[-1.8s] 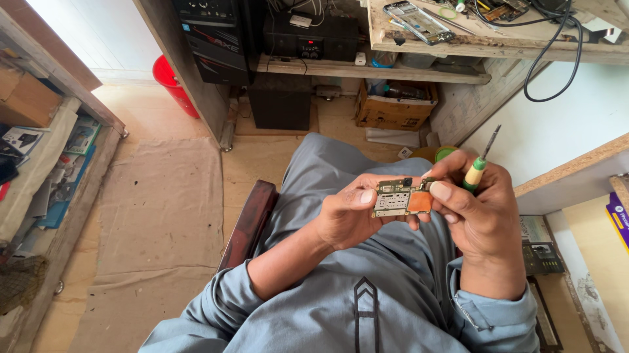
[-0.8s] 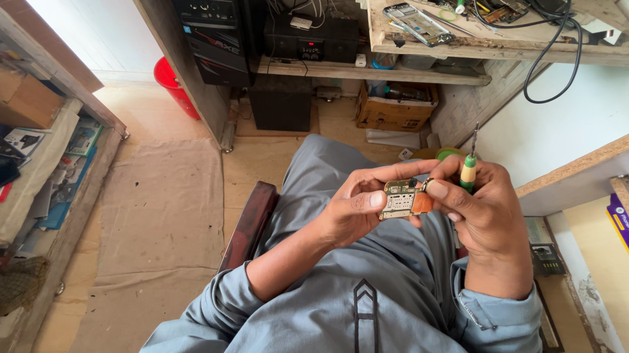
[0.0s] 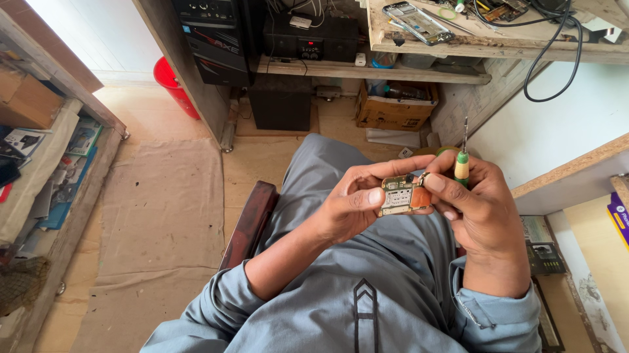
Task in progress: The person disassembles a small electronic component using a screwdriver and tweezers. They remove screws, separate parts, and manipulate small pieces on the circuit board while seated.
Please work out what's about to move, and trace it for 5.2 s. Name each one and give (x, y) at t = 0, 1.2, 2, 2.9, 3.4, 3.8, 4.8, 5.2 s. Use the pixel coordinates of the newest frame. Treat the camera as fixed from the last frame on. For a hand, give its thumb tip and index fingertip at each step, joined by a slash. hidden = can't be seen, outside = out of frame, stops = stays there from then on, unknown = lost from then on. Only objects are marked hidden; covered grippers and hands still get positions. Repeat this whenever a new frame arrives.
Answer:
phone circuit board: (406, 195) (405, 175) (404, 184) (405, 192) (404, 192) (404, 190) (403, 185) (404, 191)
green and yellow screwdriver: (462, 160) (482, 161) (479, 204) (476, 222) (466, 170) (466, 169) (459, 170) (456, 164)
left hand: (378, 192)/(425, 165) (373, 162)/(407, 167) (398, 189)/(406, 174) (382, 188)/(407, 182) (390, 190)/(406, 185) (393, 193)/(407, 186) (394, 194)/(407, 184) (396, 189)/(414, 173)
right hand: (435, 177)/(433, 179) (443, 174)/(444, 171) (434, 178)/(443, 173) (434, 185)/(445, 182) (444, 177)/(433, 185) (441, 183)/(435, 184) (434, 180)/(429, 185) (435, 171)/(431, 177)

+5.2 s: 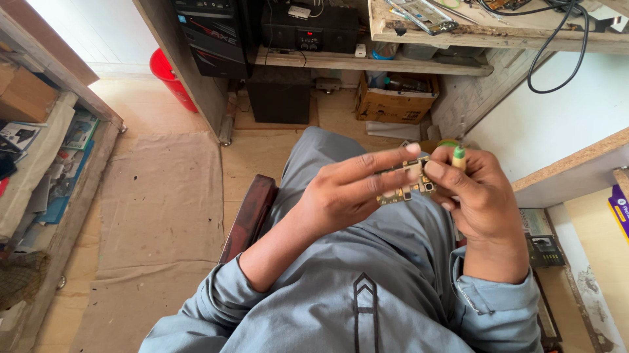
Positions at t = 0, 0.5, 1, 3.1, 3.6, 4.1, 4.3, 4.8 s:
phone circuit board: (406, 182) (414, 165) (411, 176) (409, 169) (409, 168) (407, 173) (399, 178) (389, 190)
green and yellow screwdriver: (459, 155) (482, 149) (465, 152) hidden hidden hidden (591, 268) (462, 210)
left hand: (397, 180)/(416, 164) (379, 159)/(397, 146) (379, 165)/(404, 155) (379, 157)/(400, 149) (378, 155)/(398, 147) (377, 154)/(400, 152) (371, 156)/(398, 156) (374, 161)/(402, 173)
right hand: (438, 162)/(434, 169) (453, 155)/(448, 160) (447, 163)/(437, 164) unknown

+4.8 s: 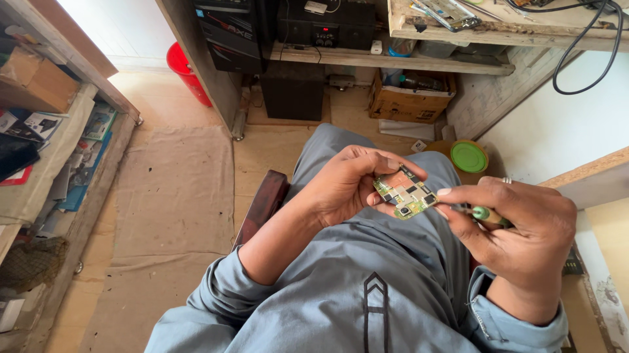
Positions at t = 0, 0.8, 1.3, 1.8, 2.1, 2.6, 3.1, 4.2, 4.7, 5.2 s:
phone circuit board: (405, 190) (421, 162) (409, 158) (401, 160) (405, 169) (409, 171) (409, 167) (410, 160) stops
green and yellow screwdriver: (482, 213) (484, 206) (464, 213) (482, 201) (466, 216) (469, 218) (464, 210) (465, 188) (465, 185) (481, 184)
left hand: (391, 160)/(419, 173) (392, 150)/(434, 133) (410, 180)/(415, 114) (399, 175)/(420, 121) (397, 178)/(430, 134) (401, 178)/(436, 140) (409, 181)/(432, 129) (400, 162)/(423, 134) (403, 163)/(427, 134) unknown
right hand: (436, 202)/(451, 189) (437, 172)/(457, 173) (422, 176)/(443, 180) (442, 177)/(451, 171) (430, 192)/(436, 181) (433, 194)/(438, 180) (427, 190)/(437, 179) (432, 177)/(440, 169) (433, 174)/(439, 164) (443, 170)/(449, 166)

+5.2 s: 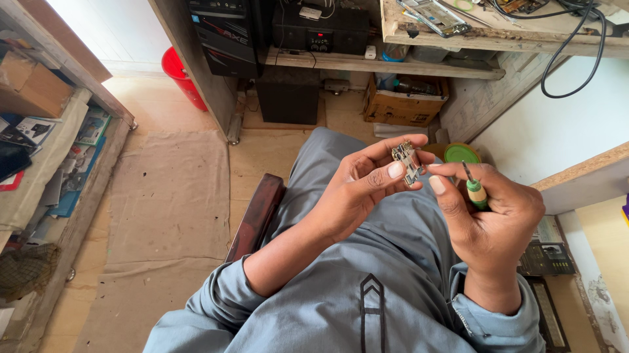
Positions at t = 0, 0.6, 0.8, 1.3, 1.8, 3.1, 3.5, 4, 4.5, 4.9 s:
green and yellow screwdriver: (474, 186) (472, 185) (471, 185) (464, 185) (459, 183) (460, 182) (458, 184) (454, 186) (451, 188) (456, 186)
right hand: (437, 173)/(443, 169) (435, 174)/(441, 170) (435, 174)/(442, 167) (429, 174)/(434, 166) (432, 173)/(429, 165) (431, 172)/(427, 162) (425, 175)/(427, 164) (422, 179)/(431, 172) (423, 185)/(433, 176) (424, 178)/(430, 167)

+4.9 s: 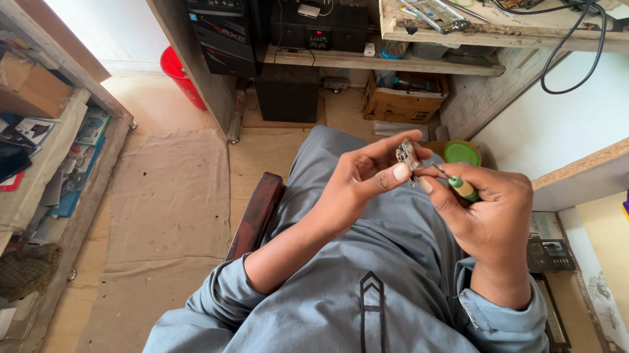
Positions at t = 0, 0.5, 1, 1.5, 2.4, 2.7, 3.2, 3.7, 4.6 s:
phone circuit board: (407, 162) (405, 163) (404, 163) (403, 168) (399, 171) (398, 175) (399, 172) (393, 167) (402, 165)
green and yellow screwdriver: (456, 182) (477, 184) (480, 187) (472, 186) (460, 184) (458, 186) (465, 191) (443, 204) (469, 194)
left hand: (404, 170)/(418, 135) (378, 146)/(427, 160) (375, 140)/(429, 155) (373, 142)/(430, 159) (369, 153)/(424, 163) (370, 165)/(430, 138) (364, 154)/(430, 143) (390, 168)/(396, 168) (392, 169)/(405, 168)
right hand: (424, 175)/(430, 164) (441, 170)/(444, 169) (440, 172)/(445, 171) (435, 177)/(438, 164) (411, 193)/(429, 153) (407, 200)/(430, 155) (413, 194)/(440, 150) (404, 191)/(433, 152) (412, 186)/(442, 148)

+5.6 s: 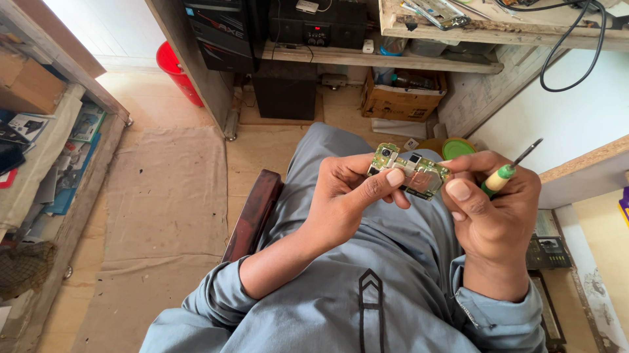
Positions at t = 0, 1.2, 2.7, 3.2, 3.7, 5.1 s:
phone circuit board: (408, 172) (408, 175) (398, 176) (397, 182) (395, 183) (363, 174)
green and yellow screwdriver: (504, 173) (506, 174) hidden (612, 251) (602, 112) hidden
left hand: (396, 174)/(414, 179) (391, 168)/(408, 183) (384, 170)/(397, 182) (391, 174)/(395, 186) (393, 171)/(392, 191) (367, 168)/(375, 170)
right hand: (456, 183)/(449, 171) (472, 182)/(467, 198) unknown

